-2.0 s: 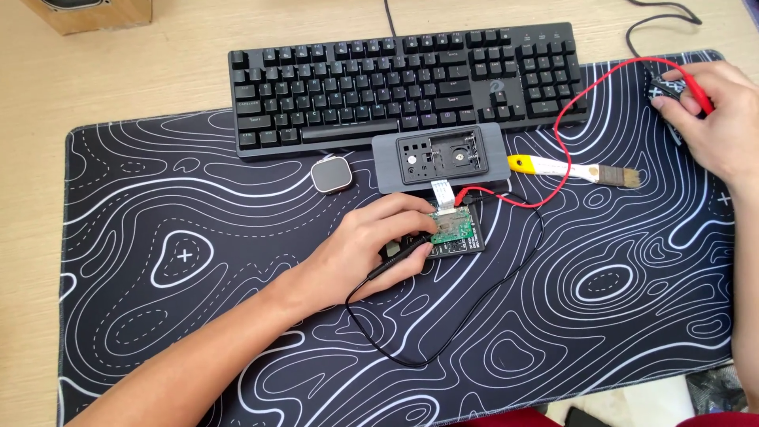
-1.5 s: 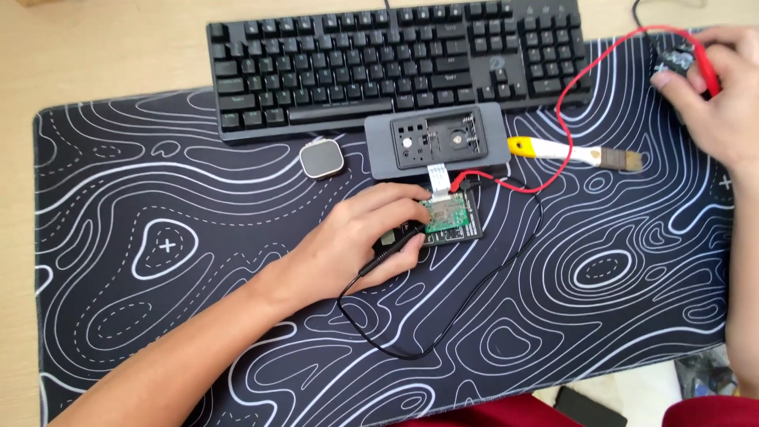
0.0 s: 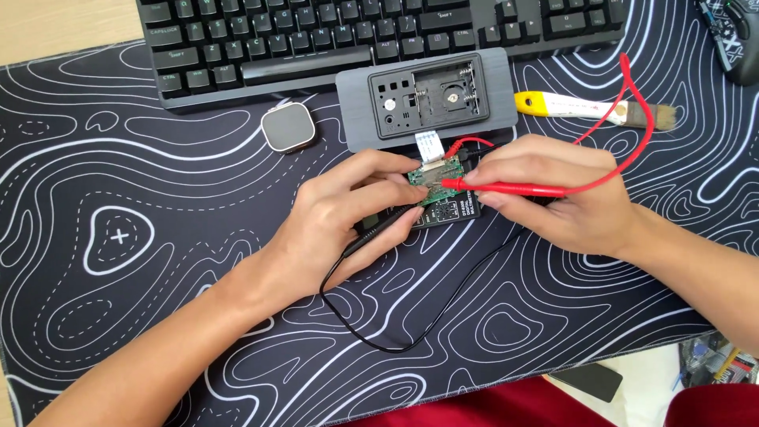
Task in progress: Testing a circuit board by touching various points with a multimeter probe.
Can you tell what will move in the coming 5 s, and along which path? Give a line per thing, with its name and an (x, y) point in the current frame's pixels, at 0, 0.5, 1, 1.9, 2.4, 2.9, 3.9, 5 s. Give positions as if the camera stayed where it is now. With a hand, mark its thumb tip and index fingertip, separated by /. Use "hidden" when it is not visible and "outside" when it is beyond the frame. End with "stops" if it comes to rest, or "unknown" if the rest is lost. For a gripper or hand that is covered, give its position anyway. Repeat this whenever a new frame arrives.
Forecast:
red multimeter probe: (504, 189) (496, 191) (508, 182) outside outside outside (507, 154) (511, 185)
black mouse with white pattern: (734, 38) (734, 38) (734, 38) outside outside (739, 10) outside outside
left hand: (415, 214)/(426, 198) (414, 212)/(425, 201) (416, 211)/(428, 198) (418, 218)/(426, 202) (417, 216)/(424, 204) (419, 215)/(425, 202) (414, 214)/(420, 201) (412, 212)/(406, 210)
right hand: (484, 201)/(471, 177) (479, 204)/(465, 185) (492, 193)/(476, 172) outside outside (729, 10)/outside (469, 174)/(457, 158) (481, 193)/(469, 172)

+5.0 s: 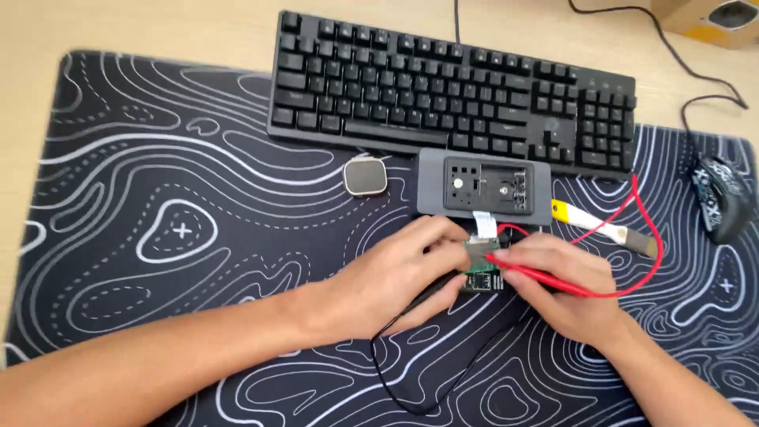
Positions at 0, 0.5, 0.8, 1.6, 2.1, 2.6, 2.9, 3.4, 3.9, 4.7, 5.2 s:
red multimeter probe: (536, 275) (538, 276) (537, 272) (534, 268) (535, 262) (536, 260) (532, 264) (531, 264) (538, 259) (530, 283) (527, 278)
left hand: (465, 279)/(460, 277) (475, 279)/(476, 272) (470, 287)/(477, 273) (467, 282)/(481, 270) (468, 282)/(476, 271) (468, 283)/(482, 270) (468, 284)/(476, 273) (468, 283)/(477, 274) (464, 283)/(475, 274) (469, 283)/(485, 271) (468, 283)/(485, 271)

